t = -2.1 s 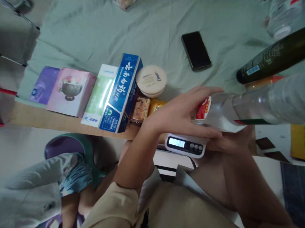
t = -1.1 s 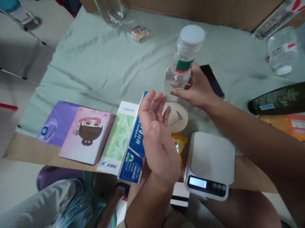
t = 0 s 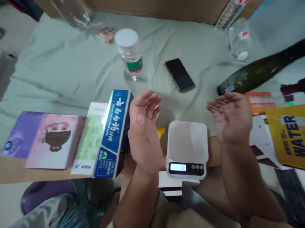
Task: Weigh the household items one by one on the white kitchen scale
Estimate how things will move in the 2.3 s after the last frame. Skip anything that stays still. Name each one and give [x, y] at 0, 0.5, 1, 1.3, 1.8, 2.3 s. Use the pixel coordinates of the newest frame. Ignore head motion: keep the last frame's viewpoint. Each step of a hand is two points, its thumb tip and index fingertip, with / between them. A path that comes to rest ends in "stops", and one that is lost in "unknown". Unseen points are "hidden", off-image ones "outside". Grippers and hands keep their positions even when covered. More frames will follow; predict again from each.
dark green pump bottle: [255, 73] [255, 73] [266, 64] [249, 77] [246, 88] [270, 128]
left hand: [139, 106]/[151, 94] [216, 96]/[209, 97] [195, 92]/[196, 95] [196, 96]/[200, 99] [200, 100]/[200, 103] [216, 156]/[209, 115]
right hand: [221, 104]/[226, 95] [237, 90]/[274, 77] [232, 87]/[270, 64] [221, 101]/[251, 74] [210, 107]/[229, 92] [213, 149]/[225, 112]

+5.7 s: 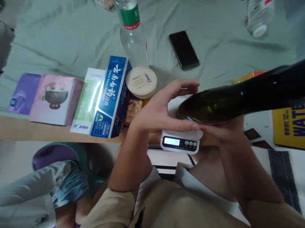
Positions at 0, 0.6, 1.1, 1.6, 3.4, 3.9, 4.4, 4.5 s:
dark green pump bottle: [236, 100] [200, 19] [171, 27] [161, 30] [154, 42] stops
yellow cream puff snack box: hidden hidden hidden hidden hidden [236, 96] [197, 112] [197, 112]
left hand: [199, 137]/[203, 91] [158, 57]/[166, 55] [111, 38]/[139, 49] [101, 42]/[134, 49] unknown
right hand: [190, 128]/[202, 100] [164, 56]/[189, 32] [150, 54]/[167, 38] [152, 58]/[161, 21] unknown

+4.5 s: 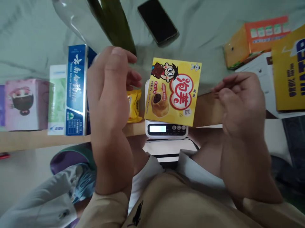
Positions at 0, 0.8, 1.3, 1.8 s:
left hand: [118, 51]/[135, 65] [137, 72]/[127, 73] [134, 80]/[132, 74] [148, 79]/[147, 79]
right hand: [213, 93]/[222, 83] [201, 94]/[208, 83] [200, 93]/[204, 84] [197, 93]/[202, 84]

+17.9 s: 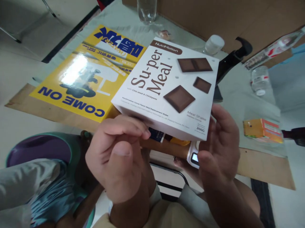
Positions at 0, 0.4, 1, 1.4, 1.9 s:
right hand: [190, 155]/[207, 109] [183, 145]/[207, 109] [179, 137]/[210, 104] [178, 136]/[212, 103] [175, 131]/[204, 103]

